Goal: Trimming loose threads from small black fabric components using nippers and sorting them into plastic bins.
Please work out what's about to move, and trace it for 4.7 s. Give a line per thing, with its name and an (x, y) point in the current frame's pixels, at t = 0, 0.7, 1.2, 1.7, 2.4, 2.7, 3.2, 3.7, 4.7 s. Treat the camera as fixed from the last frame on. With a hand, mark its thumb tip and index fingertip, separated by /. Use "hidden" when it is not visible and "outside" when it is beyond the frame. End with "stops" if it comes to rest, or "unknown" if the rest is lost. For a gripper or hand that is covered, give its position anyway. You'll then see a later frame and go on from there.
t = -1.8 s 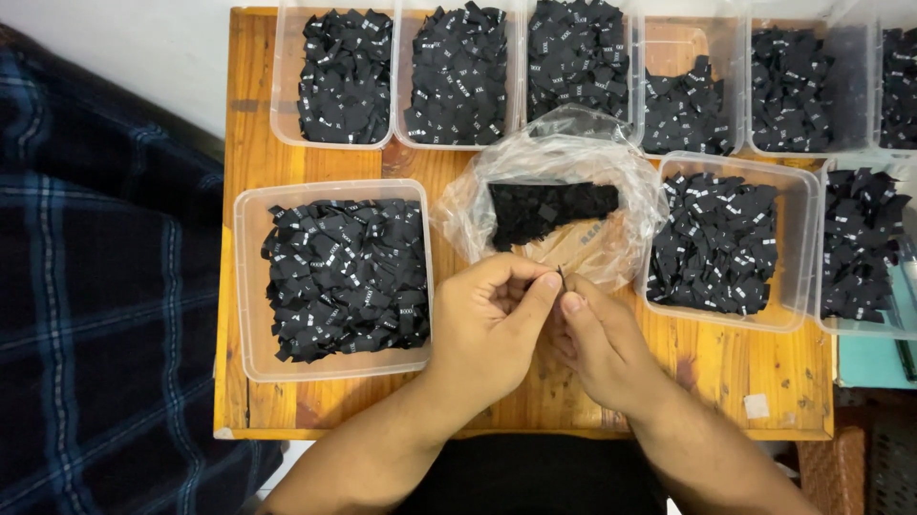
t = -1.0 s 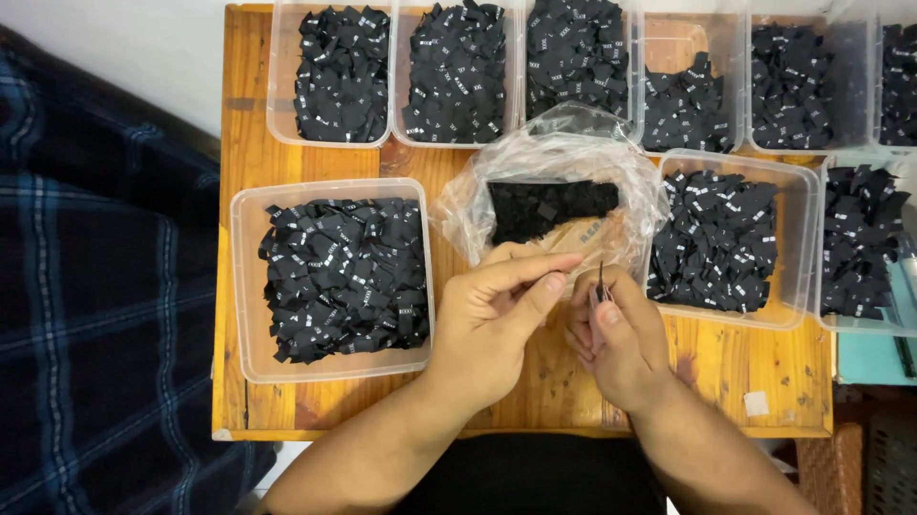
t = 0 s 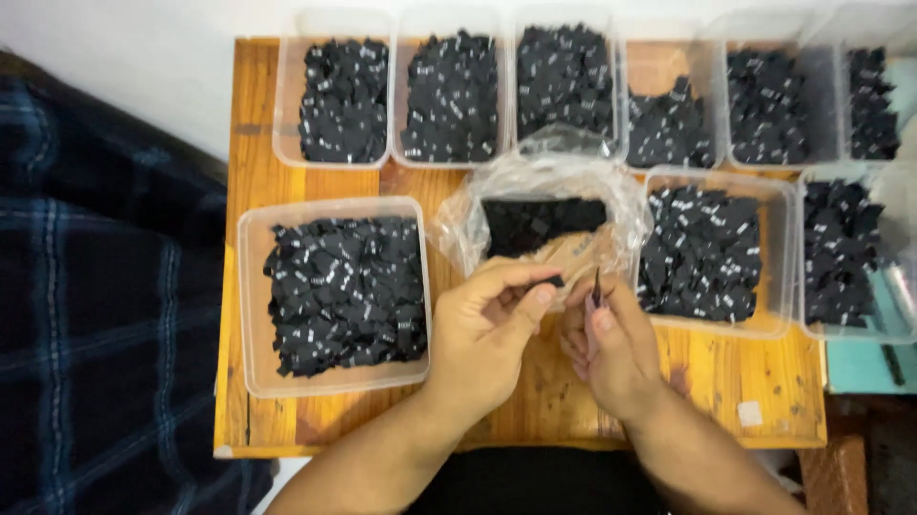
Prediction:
pink-handled thread nippers: (596, 299) (569, 310) (569, 307) (570, 307) (568, 301) (569, 304) (567, 307) stops
small black fabric label: (552, 282) (542, 286) (540, 283) (540, 285) (536, 277) (538, 283) (542, 289) (535, 293) (536, 294)
left hand: (554, 288)/(561, 264) (545, 292)/(544, 284) (543, 289)/(546, 287) (545, 289)/(549, 290) (536, 283)/(542, 281) (538, 284)/(540, 279) (541, 286)/(545, 292) (544, 289)/(551, 298) (539, 287)/(545, 302)
right hand: (605, 308)/(570, 300) (565, 319)/(546, 318) (564, 318)/(549, 310) (566, 317)/(551, 310) (573, 303)/(545, 322) (572, 308)/(549, 325) (566, 311)/(545, 329) (564, 313)/(539, 324) (560, 308)/(538, 324)

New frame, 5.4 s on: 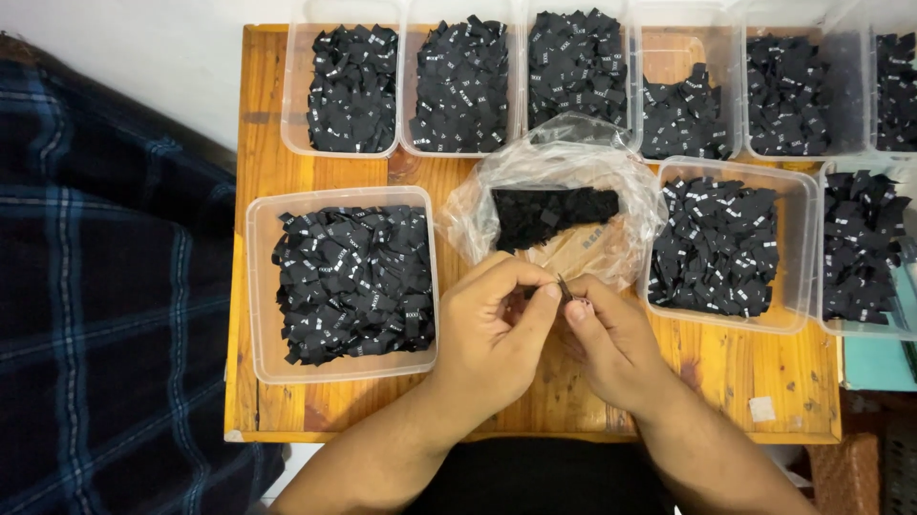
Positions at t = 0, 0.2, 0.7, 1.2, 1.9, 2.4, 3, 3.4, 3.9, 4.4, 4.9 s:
pink-handled thread nippers: (573, 299) (572, 297) (570, 298) (578, 295) (619, 305) (619, 308) (633, 309) (637, 307) (633, 310) (584, 300) (578, 299)
small black fabric label: (547, 286) (547, 286) (549, 285) (554, 284) (557, 280) (569, 294) (580, 291) (583, 294) (581, 295) (557, 279) (554, 280)
left hand: (554, 282)/(558, 297) (554, 284)/(558, 299) (551, 282)/(557, 300) (555, 281)/(561, 293) (556, 282)/(557, 280) (566, 293)/(560, 284) (575, 299)/(575, 294) (577, 302)/(575, 294) (574, 303)/(585, 293) (552, 282)/(560, 283) (551, 284)/(559, 284)
right hand: (578, 294)/(552, 316) (574, 296)/(551, 317) (575, 298)/(551, 320) (584, 294)/(558, 320) (579, 312)/(584, 303) (571, 311)/(573, 288) (585, 308)/(583, 296) (592, 302)/(591, 299) (590, 299)/(588, 295) (587, 312)/(559, 300) (577, 309)/(560, 302)

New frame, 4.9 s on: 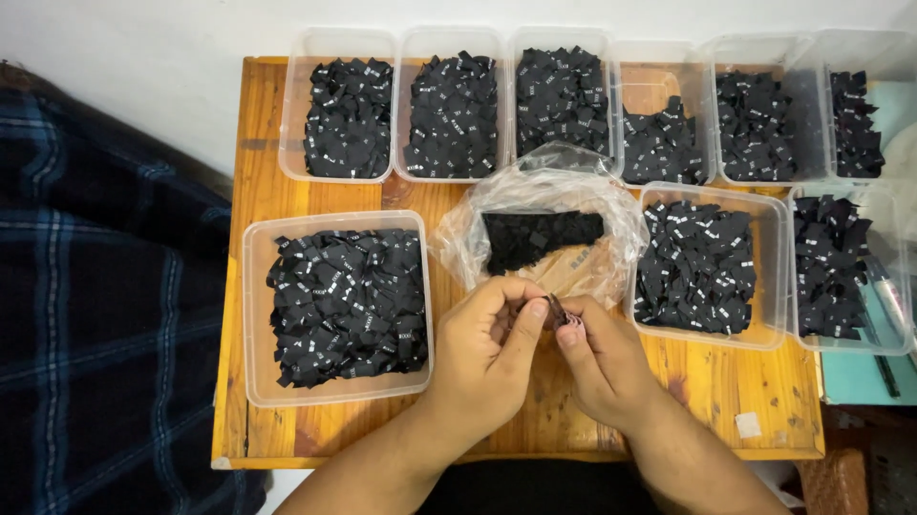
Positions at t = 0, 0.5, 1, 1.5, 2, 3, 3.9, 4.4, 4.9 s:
pink-handled thread nippers: (566, 319) (565, 321) (567, 321) (568, 322) (566, 323) (564, 320) (573, 309) (607, 314) (621, 324)
small black fabric label: (543, 300) (547, 304) (547, 305) (548, 306) (550, 307) (548, 309) (543, 302) (547, 300) (568, 312)
left hand: (540, 304)/(547, 304) (541, 307)/(548, 305) (544, 310)/(550, 310) (544, 310)/(552, 313) (544, 311)/(550, 319) (546, 312)/(549, 320) (531, 303)/(543, 303) (533, 311)/(552, 289) (560, 324)/(569, 307)
right hand: (566, 329)/(549, 322) (566, 332)/(551, 325) (566, 331)/(548, 326) (566, 330)/(550, 334) (562, 331)/(556, 346) (561, 329)/(561, 349) (581, 308)/(557, 330) (566, 320)/(567, 305) (577, 319)/(578, 317)

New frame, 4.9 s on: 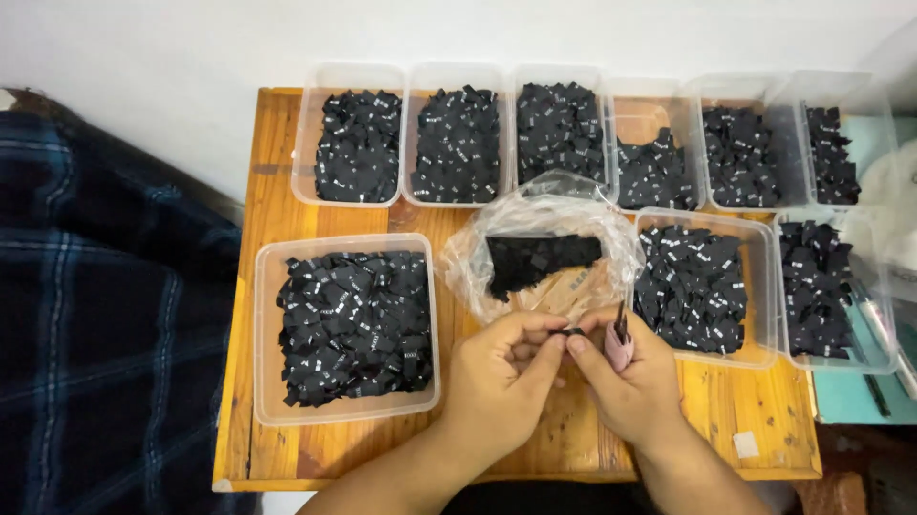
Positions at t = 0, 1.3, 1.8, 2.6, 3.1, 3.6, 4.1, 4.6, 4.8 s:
pink-handled thread nippers: (619, 342) (647, 153) (707, 273) (577, 393) (574, 389) (575, 385) (576, 385) (595, 358) (617, 345)
small black fabric label: hidden hidden hidden hidden hidden (363, 267) (357, 283) (522, 343) (566, 345)
left hand: (561, 342)/(570, 325) (567, 350)/(577, 338) (557, 366)/(565, 350) (371, 274)/(370, 289) (386, 274)/(386, 284) (361, 272)/(367, 266) (354, 288)/(355, 297) (517, 361)/(517, 342) (551, 351)/(565, 346)
right hand: (577, 337)/(578, 335) (623, 174)/(618, 179) (646, 262)/(646, 254) (538, 397)/(524, 376) (536, 393)/(522, 368) (536, 389)/(522, 359) (535, 388)/(521, 358) (557, 360)/(550, 335) (574, 345)/(565, 324)

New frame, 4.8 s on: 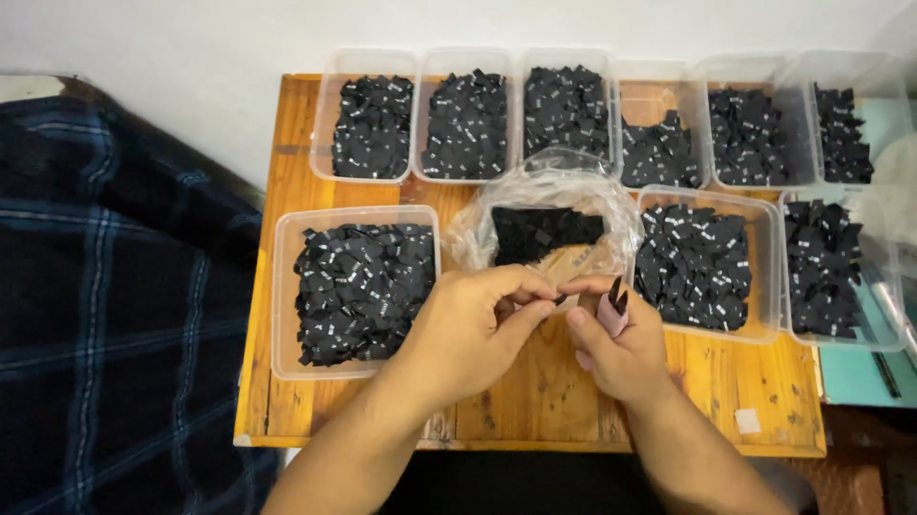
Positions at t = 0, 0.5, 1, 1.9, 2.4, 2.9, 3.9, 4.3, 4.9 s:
pink-handled thread nippers: (613, 309) (624, 300) (590, 313) (568, 308) stops
small black fabric label: (559, 299) (562, 293) (548, 285) stops
left hand: (544, 305)/(557, 300) (566, 301)/(571, 285) (545, 291)/(549, 289) (542, 287)/(547, 284) (546, 285)/(549, 284) (549, 289)/(554, 293) stops
right hand: (571, 309)/(563, 290) (579, 299)/(579, 302) (600, 314)/(561, 312) (568, 317)/(554, 321) (566, 312)/(550, 316) (565, 311)/(549, 320) stops

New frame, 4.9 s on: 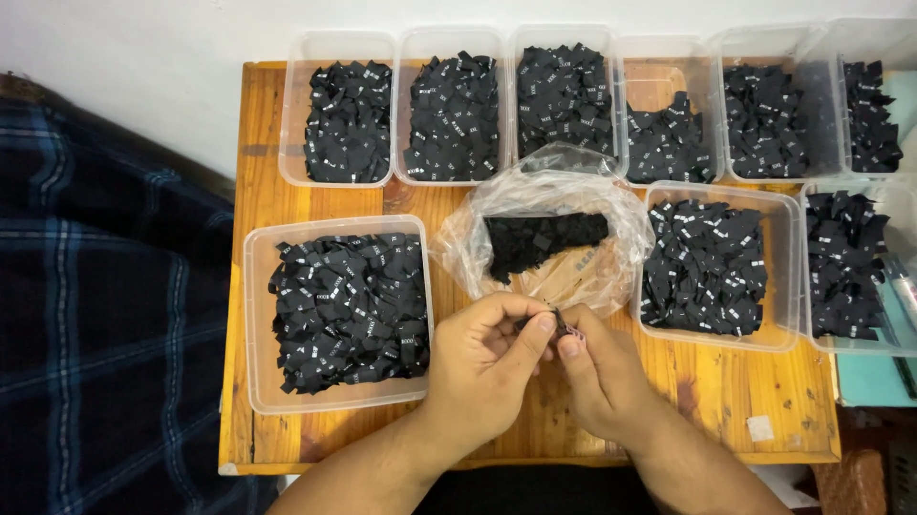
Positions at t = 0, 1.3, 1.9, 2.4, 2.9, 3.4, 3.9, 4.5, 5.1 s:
pink-handled thread nippers: (567, 329) (560, 324) (569, 316) (575, 312) (577, 315) (581, 315) (606, 330) (615, 321) (620, 323)
small black fabric label: (550, 312) (544, 311) (556, 314) (550, 316) (543, 312) (528, 318) (558, 317) (562, 332) (565, 325)
left hand: (549, 319)/(554, 322) (545, 316)/(550, 324) (552, 320)/(559, 314) (543, 322)/(548, 311) (537, 318)/(536, 312) (526, 316)/(538, 308) (553, 330)/(547, 303) (551, 333)/(561, 329) (561, 336)/(557, 330)
right hand: (562, 339)/(546, 349) (559, 331)/(547, 353) (574, 318)/(558, 347) (580, 311)/(557, 347) (575, 326)/(558, 338) (583, 325)/(557, 331) (562, 336)/(565, 333) (574, 331)/(578, 329) (575, 327)/(577, 331)

